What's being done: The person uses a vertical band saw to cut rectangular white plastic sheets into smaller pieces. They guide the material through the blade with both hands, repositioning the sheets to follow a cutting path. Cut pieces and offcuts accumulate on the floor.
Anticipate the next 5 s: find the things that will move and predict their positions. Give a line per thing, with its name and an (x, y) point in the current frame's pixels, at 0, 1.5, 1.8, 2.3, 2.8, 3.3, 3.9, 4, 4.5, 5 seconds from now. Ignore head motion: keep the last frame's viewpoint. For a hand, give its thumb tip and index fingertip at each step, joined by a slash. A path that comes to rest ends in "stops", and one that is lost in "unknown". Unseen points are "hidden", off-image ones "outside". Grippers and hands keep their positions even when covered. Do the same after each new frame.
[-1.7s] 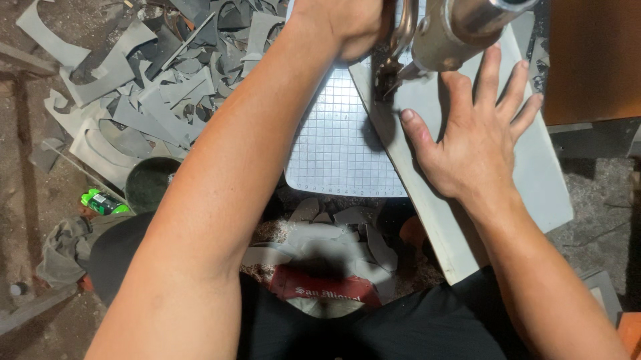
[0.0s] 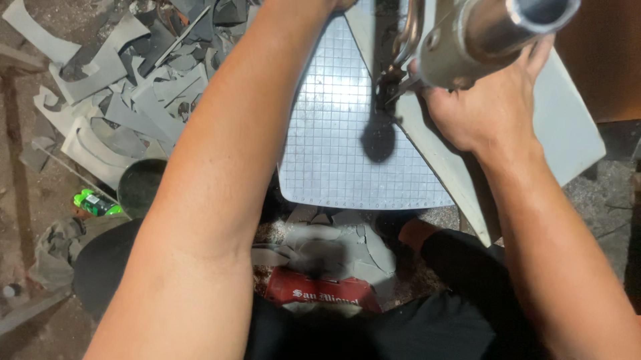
large white plastic sheet: (491, 110) (308, 190) (306, 183) (303, 179) (301, 173) (306, 172) (306, 163) (306, 161) (307, 155) (309, 147)
right hand: (424, 68)/(437, 40) (404, 214)/(412, 167) (403, 211)/(413, 164) (415, 191)/(413, 159) (419, 181)/(413, 152) (423, 176)/(415, 147) (424, 169)/(416, 138) (424, 166)/(416, 136) (426, 157)/(416, 128) (426, 147)/(416, 119)

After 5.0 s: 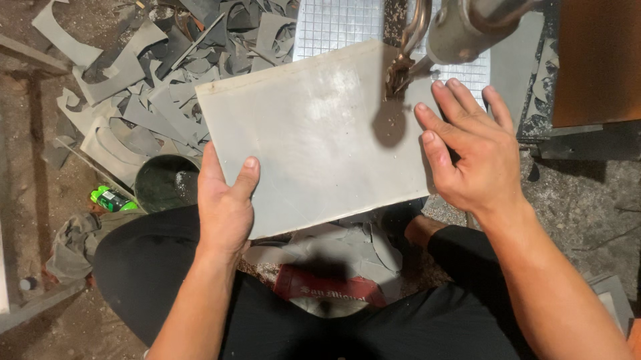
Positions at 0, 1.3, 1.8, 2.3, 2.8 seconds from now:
large white plastic sheet: (317, 136) (319, 92) (328, 78) (325, 74) (325, 69)
left hand: (254, 158)/(241, 132) (243, 92)/(237, 68) (279, 68)/(258, 4) (356, 80)/(345, 26) (359, 66)/(348, 9)
right hand: (429, 135)/(419, 108) (419, 116)/(421, 83) (418, 115)/(426, 78) (420, 107)/(418, 73) (419, 92)/(419, 73)

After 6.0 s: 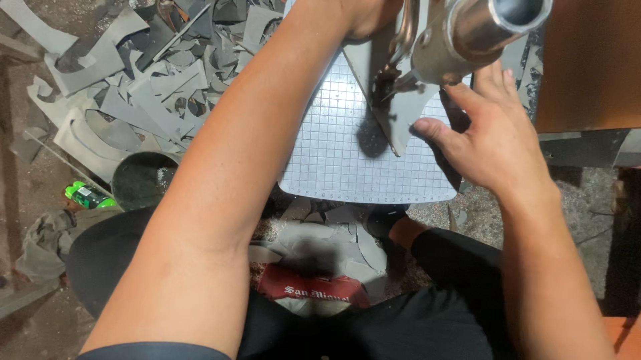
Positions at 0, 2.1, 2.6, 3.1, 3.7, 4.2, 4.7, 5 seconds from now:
large white plastic sheet: (401, 65) (464, 62) (525, 100) (540, 154) (531, 139) (533, 138) (528, 124) (540, 105)
sole-shaped white plastic piece: hidden hidden hidden (412, 131) (398, 123) (400, 118) (401, 106) (402, 86)
right hand: (414, 124)/(434, 70) (420, 129)/(439, 97) (407, 148)/(434, 106) (405, 155)/(426, 126) (404, 140)/(414, 106) (404, 133)/(414, 98) (406, 123)/(414, 89) (420, 101)/(416, 78)

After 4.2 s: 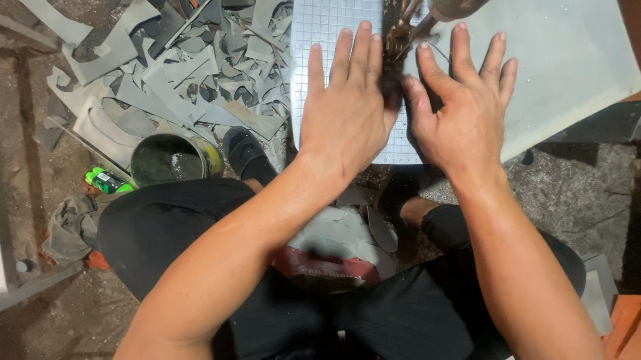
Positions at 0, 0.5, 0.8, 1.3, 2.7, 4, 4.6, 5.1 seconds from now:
large white plastic sheet: (536, 62) (531, 48) (543, 31) (348, 14) (298, 37) (295, 26) (292, 22) (292, 20)
sole-shaped white plastic piece: (406, 72) (407, 60) (407, 39) (424, 224) (348, 228) stops
left hand: (392, 95)/(371, 35) (388, 85)/(372, 23) (374, 77)/(373, 0) (364, 195)/(365, 142) (367, 128)/(362, 60) (369, 109)/(369, 38) (367, 99)/(369, 30) (371, 94)/(368, 20)
right hand: (410, 86)/(419, 51) (411, 75)/(419, 42) (425, 53)/(422, 32) (436, 160)/(446, 143) (431, 140)/(419, 123) (420, 115)/(432, 103) (423, 105)/(436, 94) (428, 98)/(440, 85)

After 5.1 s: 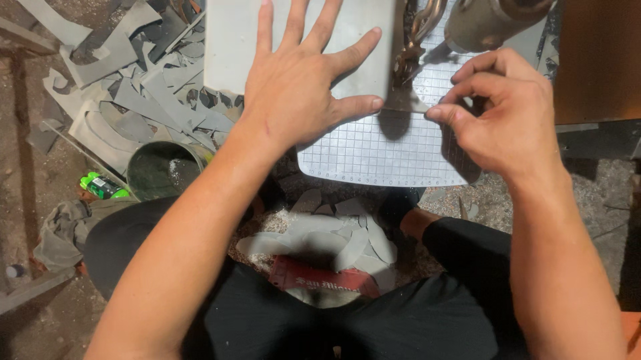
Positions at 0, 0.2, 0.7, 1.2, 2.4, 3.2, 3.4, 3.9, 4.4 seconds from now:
large white plastic sheet: (298, 32) (287, 45) (278, 80) (281, 84) (285, 81) (401, 198) (403, 193) (402, 187) (406, 185)
left hand: (380, 108)/(377, 32) (384, 110)/(368, 39) (368, 114)/(380, 64) (373, 101)/(381, 51) (376, 78)/(380, 17) (372, 210)/(385, 151) (374, 211)/(379, 150) (378, 209)/(377, 150) (380, 207)/(379, 142)
right hand: (437, 112)/(449, 98) (442, 96)/(457, 83) (464, 43)/(469, 41) (463, 32)/(472, 25) outside/(518, 1) (431, 168)/(442, 134) (430, 160)/(438, 126) (428, 153)/(436, 122) (428, 150)/(436, 119)

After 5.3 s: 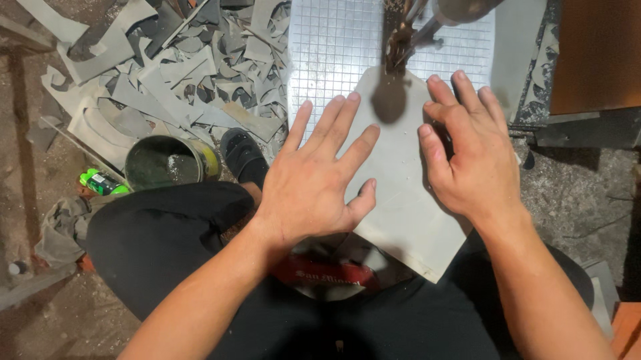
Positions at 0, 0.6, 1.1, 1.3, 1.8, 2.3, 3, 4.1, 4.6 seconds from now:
large white plastic sheet: (399, 170) (402, 165) (402, 155) (403, 149) (403, 139) (409, 129) (431, 114) (430, 91) (436, 71)
left hand: (371, 183)/(375, 128) (372, 175)/(372, 119) (372, 165)/(371, 107) (373, 158)/(370, 103) (372, 148)/(371, 92) (387, 137)/(362, 51) (412, 129)/(361, 54) (420, 101)/(355, 32) (369, 100)/(359, 33)
right hand: (424, 132)/(429, 111) (433, 122)/(431, 104) (434, 110)/(434, 98) (434, 103)/(433, 90) (437, 94)/(434, 76) (444, 88)/(440, 76) (456, 70)/(457, 53) (459, 39)/(477, 14) (423, 97)/(439, 53)

